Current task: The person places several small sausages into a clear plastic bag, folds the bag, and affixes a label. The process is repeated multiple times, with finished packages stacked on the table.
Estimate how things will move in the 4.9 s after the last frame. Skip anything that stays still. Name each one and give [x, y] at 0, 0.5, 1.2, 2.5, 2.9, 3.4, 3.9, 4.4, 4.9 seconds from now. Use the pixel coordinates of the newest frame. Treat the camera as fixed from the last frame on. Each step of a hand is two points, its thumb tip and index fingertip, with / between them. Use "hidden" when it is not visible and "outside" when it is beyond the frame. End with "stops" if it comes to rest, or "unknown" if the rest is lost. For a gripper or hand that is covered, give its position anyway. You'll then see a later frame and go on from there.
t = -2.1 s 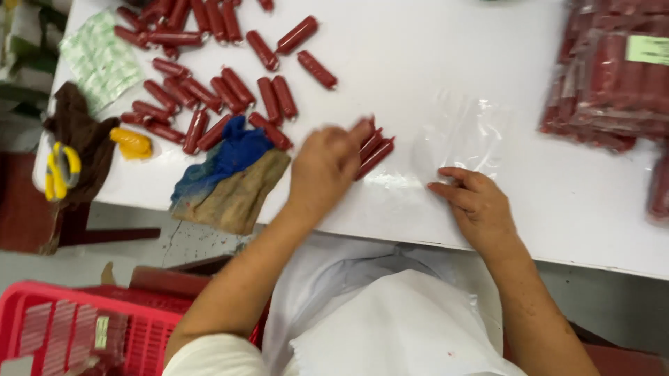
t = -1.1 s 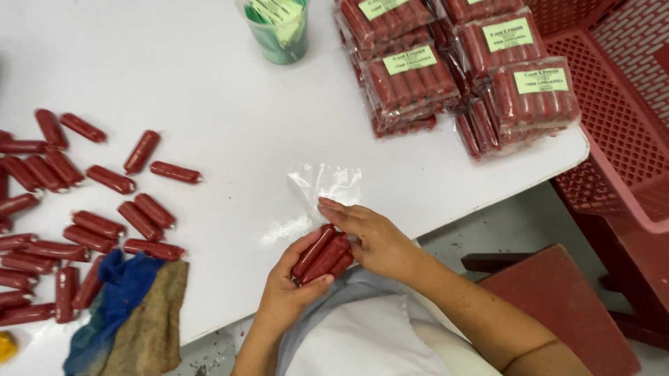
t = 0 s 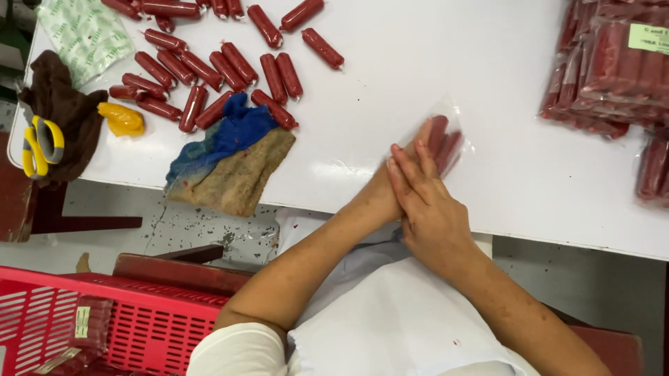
clear plastic bag: [429, 146] [408, 156] [406, 154] [399, 148] [404, 151] [425, 145] [433, 135] [427, 130] [429, 140]
bunch of red sausages: [437, 146] [422, 150] [420, 151] [416, 144] [420, 147] [431, 141] [437, 131] [432, 123] [442, 125]
single red sausage: [274, 110] [274, 110] [274, 110] [273, 92] [339, 189] [394, 159] hidden hidden hidden
left hand: [418, 191]/[425, 132] [406, 190]/[416, 149] [408, 188]/[416, 156] [285, 103]/[277, 91] [351, 196]/[344, 176] [380, 182]/[393, 145] [398, 155]/[414, 140] [405, 152]/[403, 153] [376, 145]/[367, 145]
right hand: [408, 201]/[390, 163] [450, 150]/[456, 128] [441, 153]/[438, 134] [438, 151]/[439, 131] [440, 156]/[450, 127] [481, 123]/[476, 91] [466, 115]/[434, 93] [438, 139]/[430, 104] [407, 159]/[400, 117]

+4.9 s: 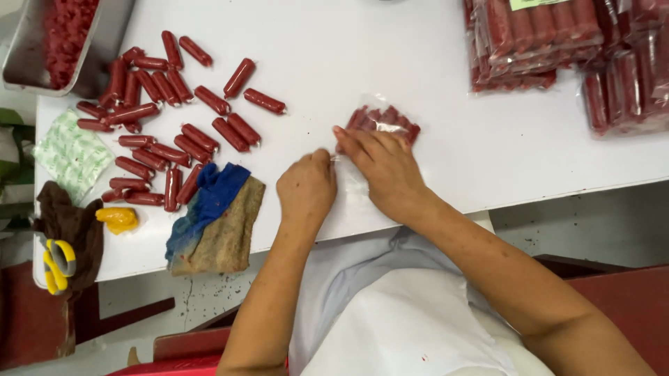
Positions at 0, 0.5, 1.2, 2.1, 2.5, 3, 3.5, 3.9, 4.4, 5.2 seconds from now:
clear plastic bag: [374, 148] [369, 156] [371, 155] [358, 160] [355, 165] stops
bunch of red sausages: [380, 132] [370, 138] [371, 138] [365, 140] [367, 156] [370, 155] stops
light green printed label: hidden hidden hidden hidden hidden hidden hidden outside outside [302, 168]
left hand: [333, 168]/[326, 170] [343, 209]/[340, 214] [387, 167]/[375, 136] [322, 168]/[305, 141] [323, 164]/[285, 140] [344, 178]/[297, 150] [304, 197]/[247, 166] [254, 215]/[228, 184] [236, 208]/[210, 189] [317, 177]/[310, 173]
right hand: [365, 170]/[339, 138] [355, 159]/[350, 155] [400, 202]/[394, 193] [362, 162]/[360, 147] [372, 167]/[358, 142] [360, 202]/[351, 139] [362, 203]/[353, 137] [382, 84]/[378, 44] outside [356, 167]/[361, 102]

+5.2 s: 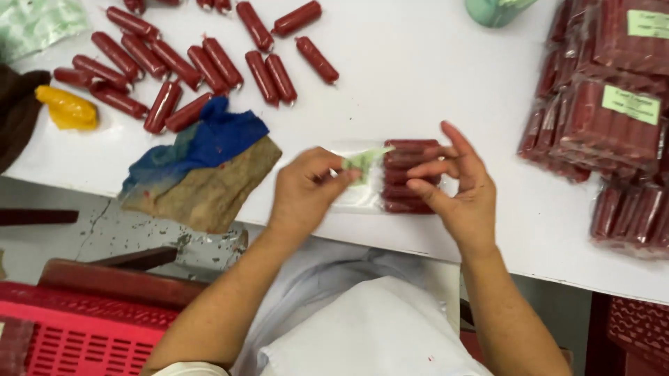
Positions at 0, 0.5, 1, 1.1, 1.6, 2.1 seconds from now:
light green printed label: [361, 165] [348, 187] [287, 137] [302, 159] [394, 173] [409, 171]
light green printed label: [378, 155] [440, 115] hidden hidden hidden hidden
left hand: [357, 175]/[350, 167] [344, 189]/[339, 180] [285, 153]/[278, 134] [298, 169]/[291, 159] [382, 176]/[377, 171] [346, 166]/[349, 177]
right hand: [404, 184]/[443, 123] [458, 115]/[454, 113] [492, 75]/[536, 15] [471, 105]/[510, 35] [402, 218]/[420, 138] [423, 137]/[414, 119]

